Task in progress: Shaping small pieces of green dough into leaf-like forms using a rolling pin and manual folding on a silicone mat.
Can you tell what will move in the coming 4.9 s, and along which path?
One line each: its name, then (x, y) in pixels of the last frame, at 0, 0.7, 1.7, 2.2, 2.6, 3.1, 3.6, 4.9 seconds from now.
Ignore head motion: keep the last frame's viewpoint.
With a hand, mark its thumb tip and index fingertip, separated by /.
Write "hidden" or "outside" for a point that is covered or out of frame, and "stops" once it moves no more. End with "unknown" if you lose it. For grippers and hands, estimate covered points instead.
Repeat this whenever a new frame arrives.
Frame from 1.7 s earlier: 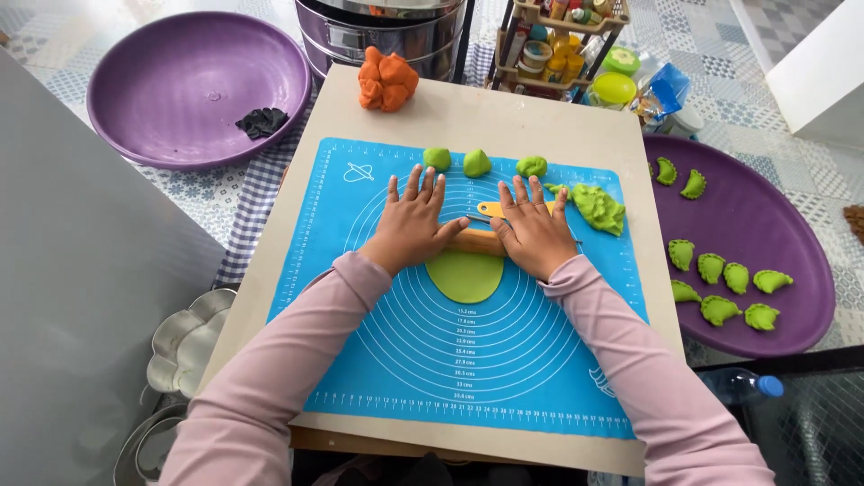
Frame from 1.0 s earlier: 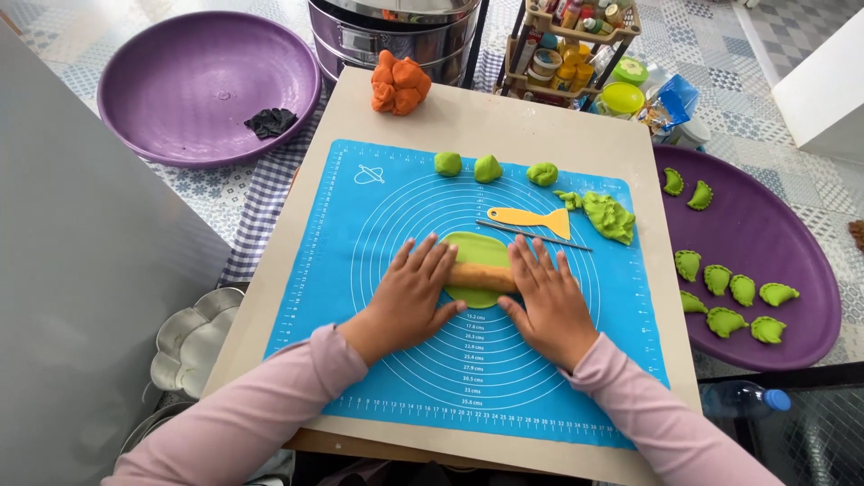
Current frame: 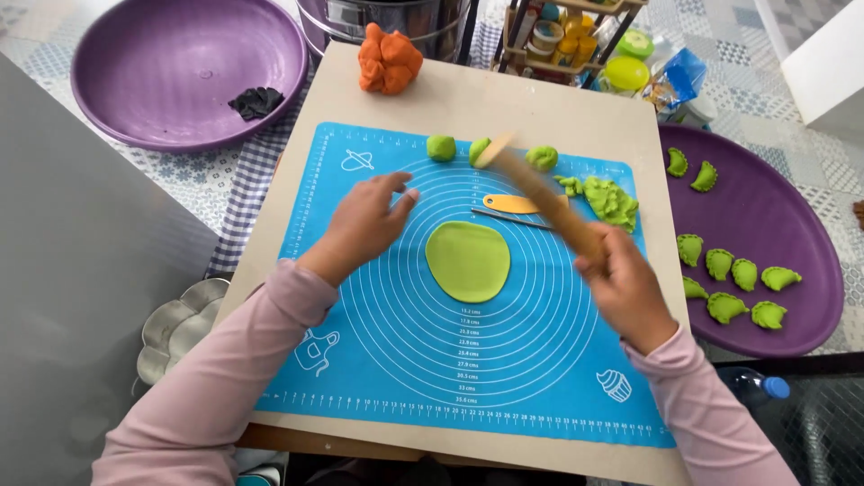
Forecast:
wooden rolling pin: (547, 203) (633, 190) (609, 191) (605, 193) (604, 192) (554, 204) (490, 266) (492, 250)
flat green dough disc: (467, 261) (473, 261) (483, 277) stops
left hand: (415, 193)/(412, 178) (478, 232)/(473, 224) (446, 258)/(434, 238) (484, 236)/(471, 214) (512, 236)/(501, 215) (482, 284)/(484, 242) (455, 242)/(456, 215) (484, 207)/(453, 173)
right hand: (570, 261)/(581, 241) (625, 226)/(604, 211) (603, 228)/(586, 213) (602, 230)/(583, 216) (601, 231)/(581, 219) (562, 251)/(569, 227) (515, 288)/(518, 255) (521, 223)/(534, 188)

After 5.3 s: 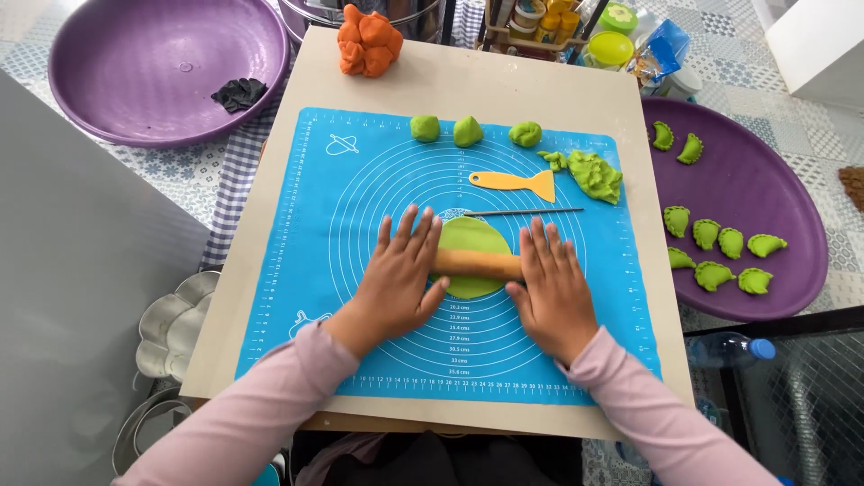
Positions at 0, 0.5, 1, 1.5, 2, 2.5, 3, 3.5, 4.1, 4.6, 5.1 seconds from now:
wooden rolling pin: (477, 265) (477, 266) (483, 230) (579, 110) (565, 116) (564, 118) (573, 120) stops
left hand: (450, 282)/(442, 222) (458, 302)/(440, 232) (467, 218)/(440, 166) (450, 213)/(444, 162) (463, 244)/(471, 209) (464, 242)/(468, 207) stops
right hand: (508, 284)/(520, 232) (506, 297)/(517, 243) (501, 252)/(502, 200) (591, 133)/(604, 111) (582, 132)/(587, 112) (589, 126)/(593, 115) (603, 172)/(603, 170) (554, 167)/(550, 152) (623, 187)/(619, 169) (607, 201)/(617, 184) (619, 199)/(617, 191)

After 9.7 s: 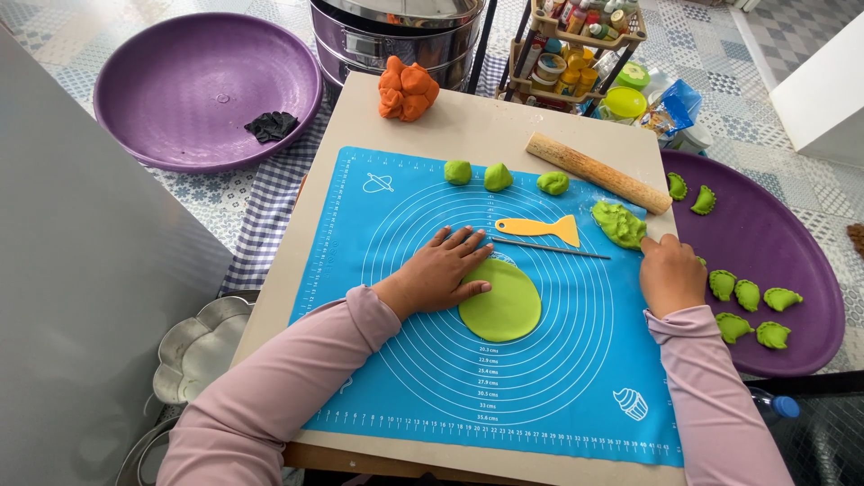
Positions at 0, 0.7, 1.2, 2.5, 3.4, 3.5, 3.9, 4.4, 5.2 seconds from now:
small piece of green dough: hidden hidden (502, 264) (454, 237) (467, 241) stops
left hand: (494, 283)/(495, 247) (495, 283)/(495, 247) (501, 231)/(523, 191) (463, 253)/(459, 217) (475, 248)/(474, 223) stops
right hand: (657, 254)/(648, 244) (629, 229)/(618, 229) (511, 291)/(493, 292) (613, 236)/(631, 228) (634, 242)/(640, 241) (635, 240)/(641, 242) (644, 232)/(634, 228) (632, 231)/(634, 235) (649, 235)/(637, 232)

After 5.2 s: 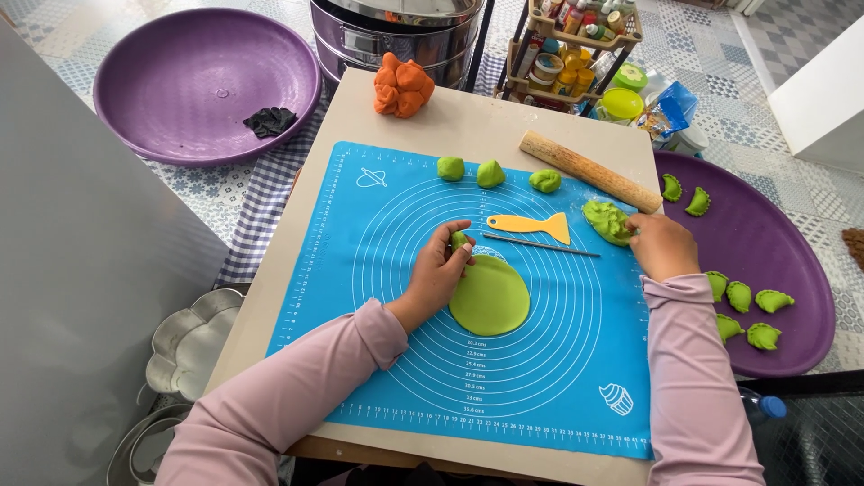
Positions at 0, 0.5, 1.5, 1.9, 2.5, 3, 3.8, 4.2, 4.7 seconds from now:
small piece of green dough: (459, 240) (461, 241) (487, 270) (485, 273) (510, 276) (502, 276) (497, 276) (504, 280) (495, 276)
left hand: (465, 248)/(469, 224) (470, 247)/(472, 223) (497, 277)/(505, 253) (487, 264)/(496, 235) (510, 292)/(513, 246) (496, 280)/(514, 245) (486, 273)/(504, 240) (507, 298)/(511, 252) (487, 263)/(505, 256)
right hand: (640, 237)/(628, 233) (647, 223)/(654, 223) (489, 274)/(498, 277) (479, 287)/(494, 240) (512, 274)/(503, 275) (498, 287)/(499, 276) (477, 303)/(490, 263) (514, 279)/(505, 281) (499, 282)/(492, 279)

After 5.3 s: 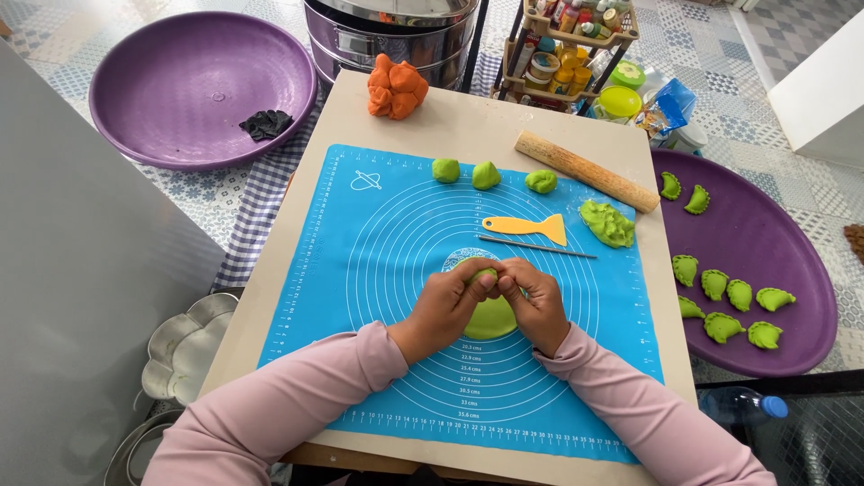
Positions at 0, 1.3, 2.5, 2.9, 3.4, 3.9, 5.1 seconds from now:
small piece of green dough: (486, 277) (465, 263) (468, 262) (477, 270) (485, 282) (479, 275) (479, 285)
left hand: (489, 275)/(502, 266) (459, 255)/(483, 249) (474, 264)/(483, 255) (481, 267)/(495, 270) (496, 284)/(507, 278) (473, 265)/(489, 274) (480, 288)/(497, 287)
right hand: (498, 275)/(491, 294) (615, 233)/(617, 229) (597, 238)/(591, 211) (483, 274)/(483, 271) (495, 274)/(496, 271) (541, 265)/(529, 270) (513, 310)/(508, 264)

